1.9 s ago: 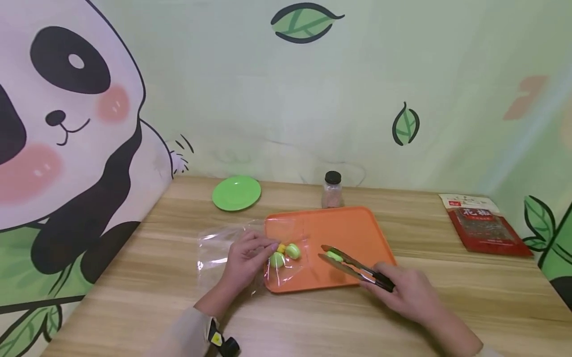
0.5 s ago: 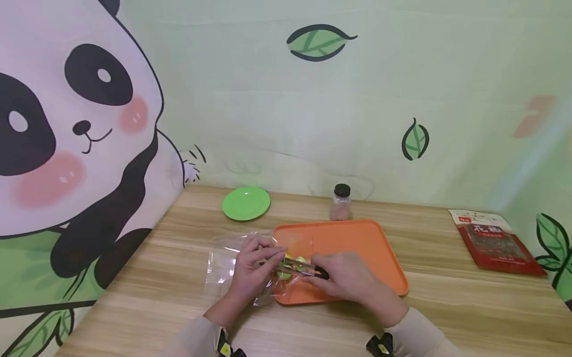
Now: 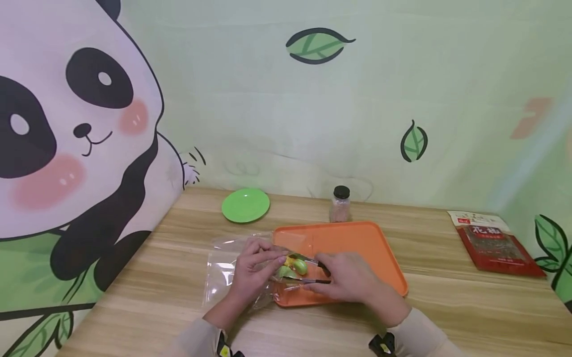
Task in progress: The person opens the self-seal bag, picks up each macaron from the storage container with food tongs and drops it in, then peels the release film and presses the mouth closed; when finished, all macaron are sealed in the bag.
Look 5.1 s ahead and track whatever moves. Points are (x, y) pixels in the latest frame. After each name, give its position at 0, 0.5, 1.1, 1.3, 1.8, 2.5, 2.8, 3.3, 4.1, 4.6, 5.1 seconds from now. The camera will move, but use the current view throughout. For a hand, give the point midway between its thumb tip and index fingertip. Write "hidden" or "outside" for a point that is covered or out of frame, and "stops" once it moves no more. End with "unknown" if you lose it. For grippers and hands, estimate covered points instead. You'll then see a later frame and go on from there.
metal food tongs with black handles: (308, 271) (318, 267) (354, 268) (360, 264) (375, 255) (379, 253) (377, 252) stops
left hand: (281, 252) (280, 251) (281, 252) (281, 252) (282, 253) (286, 258) (289, 260) stops
right hand: (307, 271) (317, 268) (353, 274) (357, 269) (366, 259) (371, 259) (370, 260) (368, 263) stops

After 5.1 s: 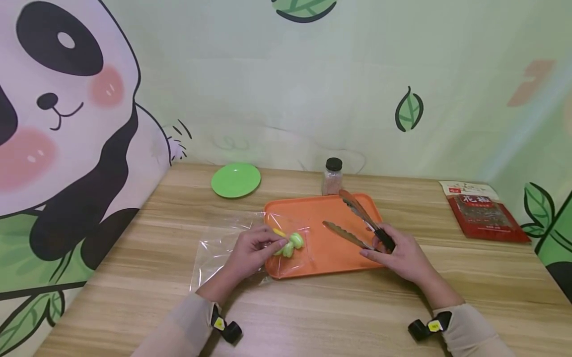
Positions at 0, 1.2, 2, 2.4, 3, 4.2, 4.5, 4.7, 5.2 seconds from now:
clear plastic self-seal bag: (250, 250) (250, 249) (270, 243) (272, 239) (277, 228) (284, 229) (282, 233) (281, 233) (291, 222)
metal food tongs with black handles: (364, 226) (364, 226) (382, 221) (410, 211) (419, 231) (443, 264) stops
green macaron: (288, 250) (288, 250) (288, 250) (291, 251) (311, 261) (319, 208) (300, 231) (298, 233) (317, 220)
left hand: (282, 238) (281, 238) (287, 208) (284, 205) (270, 185) (281, 187) (284, 189) (283, 188) (280, 180)
right hand: (357, 239) (357, 238) (364, 233) (384, 214) (371, 213) (311, 210) (300, 219) (297, 221) (314, 203)

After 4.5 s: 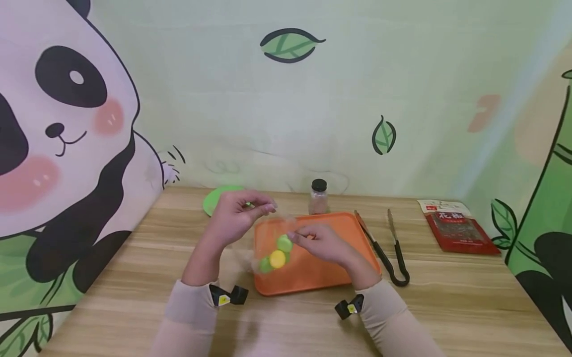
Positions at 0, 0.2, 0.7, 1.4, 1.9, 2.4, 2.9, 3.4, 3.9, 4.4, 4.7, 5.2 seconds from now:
clear plastic self-seal bag: (270, 246) (269, 246) (278, 236) (294, 238) (293, 237) (307, 246) (307, 254) (306, 258) (310, 255) (305, 257) (303, 261) (300, 263)
green macaron: (285, 242) (283, 244) (301, 232) (301, 234) (298, 234) (303, 255) (304, 259) (298, 262) (295, 262) (293, 261) (290, 264) (287, 270)
left hand: (272, 205) (270, 204) (267, 197) (270, 196) (275, 196) (288, 206) (289, 208) (289, 214) (287, 213) (288, 215) (285, 220) (280, 224)
right hand: (287, 234) (284, 236) (300, 218) (319, 190) (322, 179) (290, 195) (284, 201) (288, 206) (300, 199) (290, 209) (285, 213) (285, 218)

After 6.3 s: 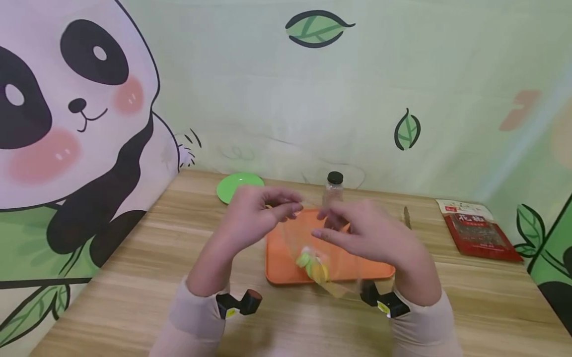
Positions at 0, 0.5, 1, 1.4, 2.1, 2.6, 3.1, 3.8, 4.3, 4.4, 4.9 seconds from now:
clear plastic self-seal bag: (318, 252) (309, 239) (321, 236) (327, 253) (325, 254) (324, 253) (318, 252) (278, 236) (263, 235) (257, 234) (230, 232)
thin clear release film strip: hidden hidden hidden hidden hidden hidden hidden (369, 181) (379, 181) (382, 188) hidden
left hand: (296, 204) (283, 191) (297, 196) (306, 207) (302, 212) (304, 210) (300, 206) (264, 187) (249, 180) (243, 178) (233, 175)
right hand: (310, 224) (347, 199) (338, 177) (303, 197) (303, 202) (307, 200) (311, 193) (392, 167) (403, 170) (404, 175) (363, 205)

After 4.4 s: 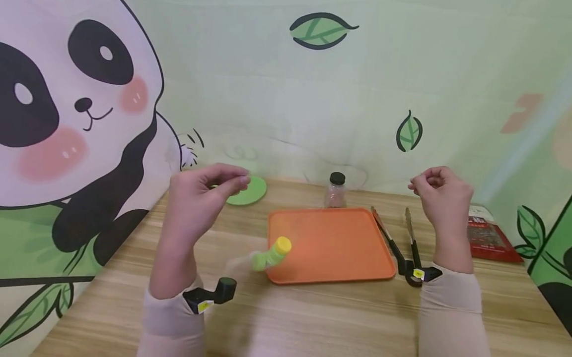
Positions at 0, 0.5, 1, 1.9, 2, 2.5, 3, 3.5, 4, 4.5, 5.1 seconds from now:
clear plastic self-seal bag: (262, 233) (235, 231) (279, 241) (321, 232) (321, 234) (317, 243) (315, 242) (299, 248) (314, 244) (309, 254) (313, 249)
left hand: (248, 178) (238, 175) (260, 185) (281, 197) (283, 196) (273, 201) (270, 205) (261, 203) (267, 218) (296, 223) (277, 220)
right hand: (406, 176) (365, 206) (311, 211) (357, 187) (358, 187) (357, 197) (355, 204) (335, 216) (344, 203) (330, 213) (344, 207)

